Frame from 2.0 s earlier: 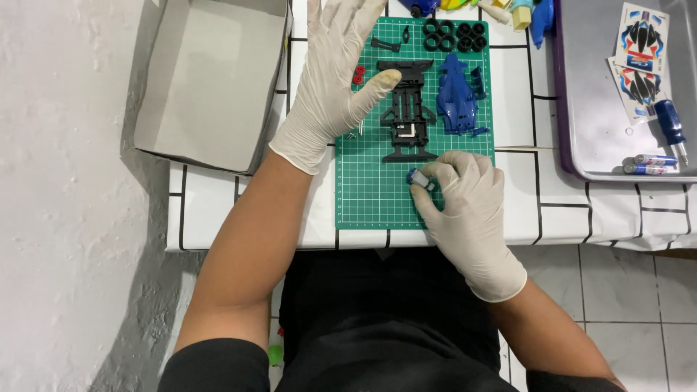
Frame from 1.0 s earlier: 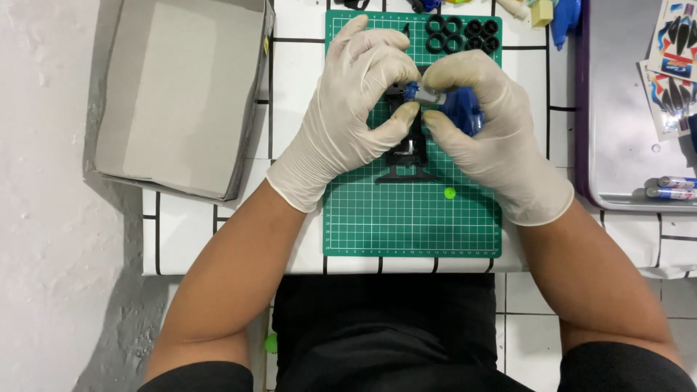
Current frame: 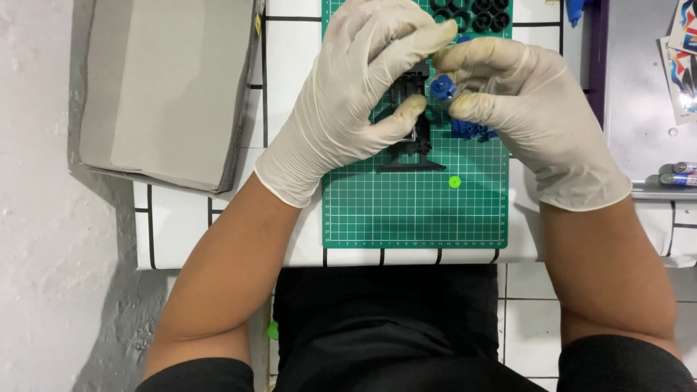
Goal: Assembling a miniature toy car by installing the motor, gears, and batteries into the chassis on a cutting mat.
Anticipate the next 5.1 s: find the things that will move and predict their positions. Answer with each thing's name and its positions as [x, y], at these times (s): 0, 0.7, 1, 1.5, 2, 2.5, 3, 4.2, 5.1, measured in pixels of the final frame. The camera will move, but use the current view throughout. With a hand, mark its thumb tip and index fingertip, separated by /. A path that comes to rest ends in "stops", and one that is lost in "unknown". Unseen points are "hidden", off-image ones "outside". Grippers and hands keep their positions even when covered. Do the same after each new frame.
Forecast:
small silver motor with blue end cap: [444, 89] [418, 114] [411, 124] [404, 129] [402, 131] [398, 133] [402, 133] [396, 136] [404, 134]
left hand: [419, 83]/[447, 26] [402, 112]/[409, 52] [397, 114]/[407, 61] [394, 116]/[405, 59] [393, 116]/[402, 53] [389, 115]/[399, 59] [388, 112]/[400, 58] [390, 110]/[391, 73] [392, 120]/[404, 58]
right hand: [451, 111]/[441, 62] [420, 128]/[413, 102] [409, 132]/[403, 120] [406, 138]/[402, 125] [408, 136]/[401, 126] [410, 137]/[407, 127] [417, 133]/[412, 133] [412, 137]/[413, 143] [432, 104]/[419, 102]

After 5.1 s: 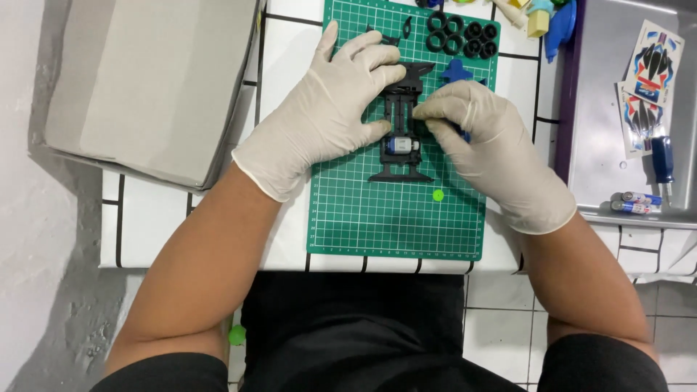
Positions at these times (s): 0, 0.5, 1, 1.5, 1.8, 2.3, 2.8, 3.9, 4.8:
right hand: [430, 118]/[418, 115] [417, 140]/[412, 137] [402, 182]/[410, 120] [395, 179]/[395, 122] [401, 172]/[412, 120] [493, 84]/[491, 62] [544, 74]/[544, 34] [483, 115]/[473, 77] [437, 163]/[449, 90]

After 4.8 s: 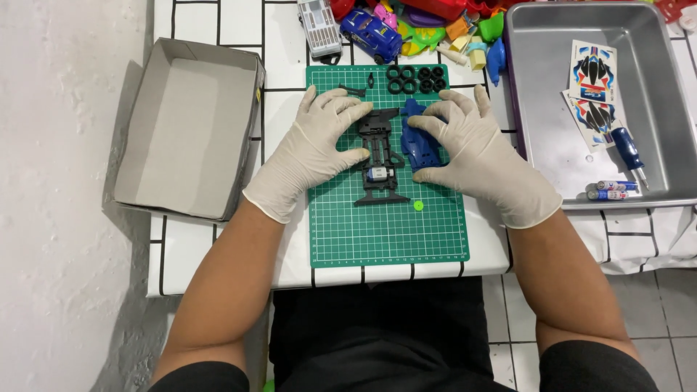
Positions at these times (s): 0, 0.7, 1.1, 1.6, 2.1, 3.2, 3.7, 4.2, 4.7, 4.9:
blue toy car body shell: [419, 138] [419, 138] [419, 138] [420, 140] [429, 111] [387, 99] [368, 91] [350, 80] [357, 81] [363, 82]
blue rectangular spoiler: [441, 117] [441, 117] [441, 117] [441, 117] [441, 117] [441, 117] [441, 117] [437, 124] [419, 119] [410, 133]
left hand: [370, 156]/[372, 105] [368, 155]/[370, 106] [354, 125]/[356, 88] [355, 124]/[355, 87] [354, 124]/[355, 88] [377, 117]/[383, 81] [349, 102]/[358, 84] [327, 91]/[339, 71] [342, 94]/[347, 74] [343, 97]/[354, 82]
right hand: [414, 180]/[411, 121] [419, 175]/[411, 120] [421, 180]/[411, 121] [417, 181]/[413, 124] [435, 133]/[432, 103] [386, 144]/[397, 128] [455, 136]/[445, 96] [438, 134]/[434, 117] [428, 123]/[427, 123] [414, 134]/[415, 135]

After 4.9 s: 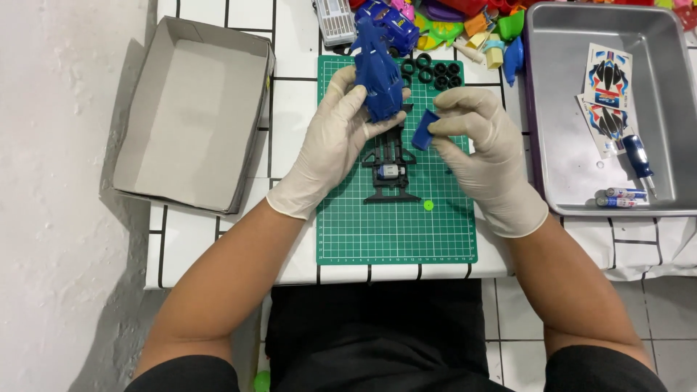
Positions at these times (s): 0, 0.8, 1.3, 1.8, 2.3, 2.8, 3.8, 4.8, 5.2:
blue toy car body shell: [378, 74] [375, 70] [392, 81] [398, 88] [407, 103] [398, 94] [430, 109] [407, 66] [411, 66]
blue rectangular spoiler: [425, 130] [413, 121] [413, 121] [414, 120] [418, 124] [412, 129] [418, 134] [406, 116] [409, 117]
left hand: [362, 89]/[372, 73] [374, 90]/[376, 71] [392, 109]/[392, 89] [400, 117]/[398, 95] [409, 126]/[409, 101] [394, 120]/[396, 103] [414, 134]/[420, 110] [405, 116]/[382, 73] [404, 116]/[379, 63]
right hand: [431, 131]/[434, 133] [406, 133]/[422, 111] [402, 138]/[430, 100] [403, 138]/[430, 98] [405, 141]/[431, 99] [414, 136]/[431, 106] [412, 138]/[428, 120] [405, 144]/[455, 65] [417, 132]/[465, 63]

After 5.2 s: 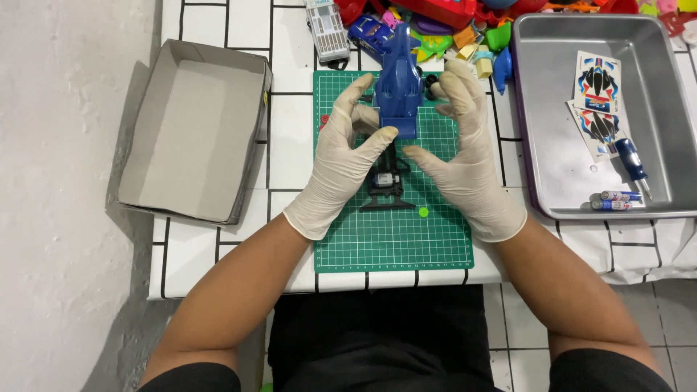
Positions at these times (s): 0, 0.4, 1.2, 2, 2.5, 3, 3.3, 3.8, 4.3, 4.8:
blue toy car body shell: [399, 79] [372, 70] [365, 80] [386, 121] [394, 118] [386, 112] [386, 112] [388, 113] [391, 118] [391, 118]
blue rectangular spoiler: [399, 127] [375, 109] [359, 127] hidden hidden hidden hidden hidden hidden hidden
small blue plastic clip: hidden [452, 174] [452, 180] [438, 89] [444, 104] [444, 86] [443, 81] [446, 84] [449, 93] [444, 86]
left hand: [393, 127]/[368, 78] [367, 112]/[357, 82] [343, 97]/[381, 92] [403, 143]/[387, 88] [413, 142]/[385, 82] [406, 135]/[380, 83] [405, 134]/[379, 81] [408, 137]/[381, 83] [409, 142]/[385, 88] [406, 140]/[385, 92]
right hand: [407, 142]/[447, 76] [506, 92]/[495, 78] [460, 189]/[454, 178] [427, 100]/[434, 78] [427, 112]/[434, 88] [438, 95]/[447, 82] [439, 101]/[441, 70] [441, 102]/[445, 76] [442, 94]/[448, 86] [440, 102]/[453, 84]

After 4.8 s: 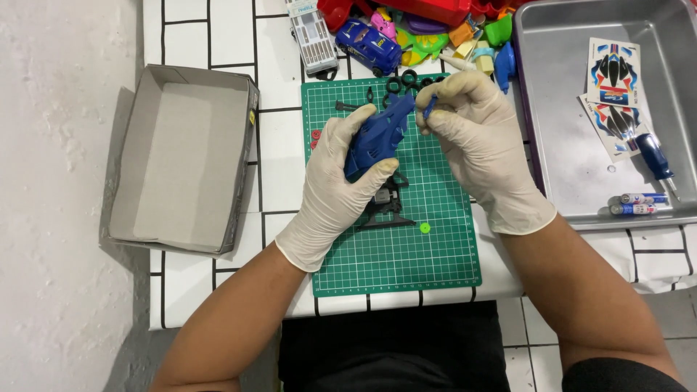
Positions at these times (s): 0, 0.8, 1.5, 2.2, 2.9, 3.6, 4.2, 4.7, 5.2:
small blue plastic clip: [430, 107] [440, 104] hidden hidden [408, 139] [419, 147] [425, 149] [431, 143] [432, 123]
right hand: [430, 118]/[443, 98] [434, 113]/[446, 100] [413, 135]/[423, 112] [407, 150]/[417, 114] [411, 158]/[414, 115] [420, 167]/[420, 127] [424, 167]/[427, 130] [432, 159]/[431, 125] [428, 146]/[433, 102]

